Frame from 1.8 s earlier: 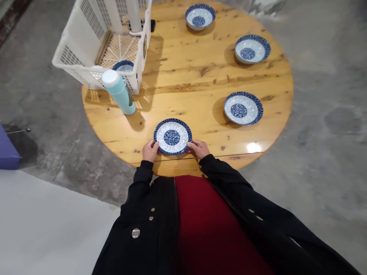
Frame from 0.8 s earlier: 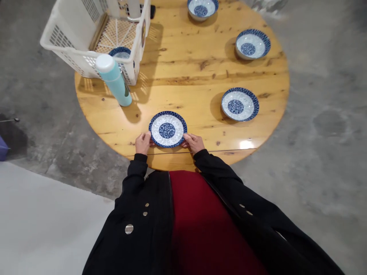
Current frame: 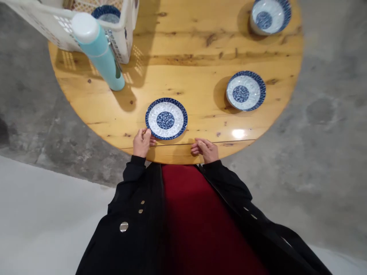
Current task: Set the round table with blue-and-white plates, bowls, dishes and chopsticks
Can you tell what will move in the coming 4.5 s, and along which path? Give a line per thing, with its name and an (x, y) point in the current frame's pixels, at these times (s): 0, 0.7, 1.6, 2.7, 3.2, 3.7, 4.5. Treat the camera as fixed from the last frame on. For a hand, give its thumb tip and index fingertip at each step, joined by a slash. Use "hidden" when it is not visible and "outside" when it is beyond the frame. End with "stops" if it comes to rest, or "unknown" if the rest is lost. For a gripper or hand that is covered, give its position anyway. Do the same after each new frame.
blue-and-white plate: (166, 119) (166, 112) (164, 111) (169, 110) stops
blue-and-white plate: (245, 91) (245, 91) (245, 91) (245, 91) (245, 91) (245, 91) (244, 84)
left hand: (149, 129)/(149, 131) (151, 121)/(150, 123) (150, 120)/(149, 122) (197, 150)/(190, 146) (265, 154)/(254, 152) (266, 115)/(260, 120) (261, 92)/(255, 99)
right hand: (196, 139)/(194, 139) (176, 122)/(180, 125) (177, 123)/(178, 123) (257, 159)/(247, 156) (288, 169)/(275, 166) (306, 137)/(294, 137) (325, 75)/(311, 81)

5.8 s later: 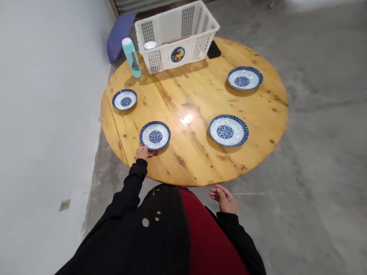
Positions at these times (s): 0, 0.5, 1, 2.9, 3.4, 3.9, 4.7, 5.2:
blue-and-white plate: (155, 136) (156, 136) (154, 136) (164, 123) stops
left hand: (148, 145)/(149, 148) (149, 145)/(150, 147) (149, 144)/(151, 148) (362, 111)/(362, 115) (365, 79)/(361, 85) outside (302, 28)/(301, 31) (271, 11)/(268, 19)

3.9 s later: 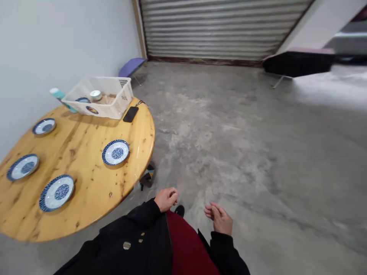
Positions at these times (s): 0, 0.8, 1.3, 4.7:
stack of blue-and-white bowls: (83, 101) (83, 101) (83, 101) (131, 102)
left hand: (176, 195)/(177, 198) (165, 143)/(168, 145) (158, 117)/(159, 121) (133, 100)/(128, 108)
right hand: (209, 204)/(209, 204) (184, 141)/(185, 146) (175, 110)/(175, 115) (133, 104)/(131, 108)

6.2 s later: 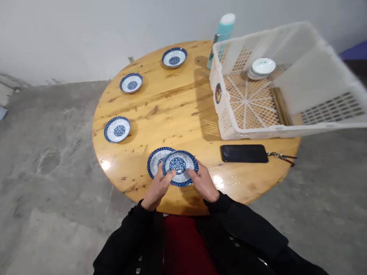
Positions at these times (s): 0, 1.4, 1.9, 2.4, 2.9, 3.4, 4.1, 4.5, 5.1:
stack of blue-and-white bowls: (180, 168) (164, 108) (163, 102) stops
blue-and-white bowl: hidden hidden hidden (161, 99) (162, 99) (166, 119) (169, 166) (168, 167) (173, 169)
left hand: (176, 170)/(171, 160) (158, 108)/(159, 108) (157, 102)/(158, 103) (150, 98)/(149, 98) (152, 100)/(153, 95) (151, 124)/(153, 113) (155, 170)/(159, 159) (151, 166)/(156, 158) (135, 162)/(140, 156)
right hand: (188, 169)/(184, 162) (166, 111)/(167, 109) (166, 106)/(167, 105) (166, 100)/(172, 102) (170, 100)/(170, 102) (174, 122)/(173, 124) (175, 168)/(179, 170) (174, 169)/(180, 171) (171, 173)/(176, 175)

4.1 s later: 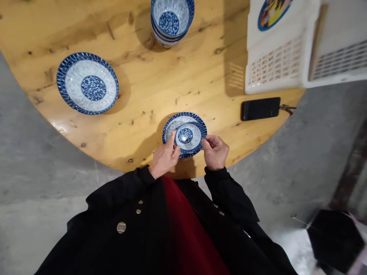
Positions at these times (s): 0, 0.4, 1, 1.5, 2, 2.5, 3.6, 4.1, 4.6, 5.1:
left hand: (179, 148)/(176, 131) (172, 144)/(172, 131) (144, 142)/(145, 131) (130, 146)/(136, 136) (113, 179)/(120, 167) (110, 221)/(116, 208) outside/(5, 153) outside/(21, 76) (33, 59)/(55, 66) (58, 26)/(77, 38)
right hand: (202, 139)/(204, 140) (202, 140)/(204, 140) (197, 145)/(199, 145) (194, 164)/(196, 161) (162, 187)/(163, 180) (147, 214)/(148, 204) (67, 165)/(75, 158) unknown

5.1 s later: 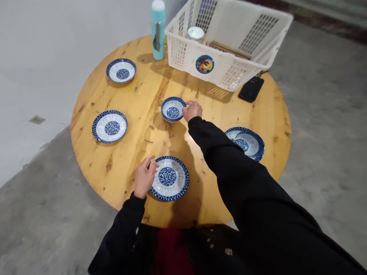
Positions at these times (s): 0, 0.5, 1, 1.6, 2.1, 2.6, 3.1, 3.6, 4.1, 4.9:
blue-and-white bowl: (174, 108) (171, 139) (169, 172) (167, 181) (171, 181) (173, 179) stops
left hand: (156, 159)/(157, 156) (158, 121)/(161, 121) (161, 169)/(164, 172) (161, 174)/(164, 175) (163, 175)/(169, 170) (163, 174)/(167, 170) (137, 181)/(143, 177) (127, 215)/(135, 207) (129, 235)/(136, 223) (46, 213)/(61, 204)

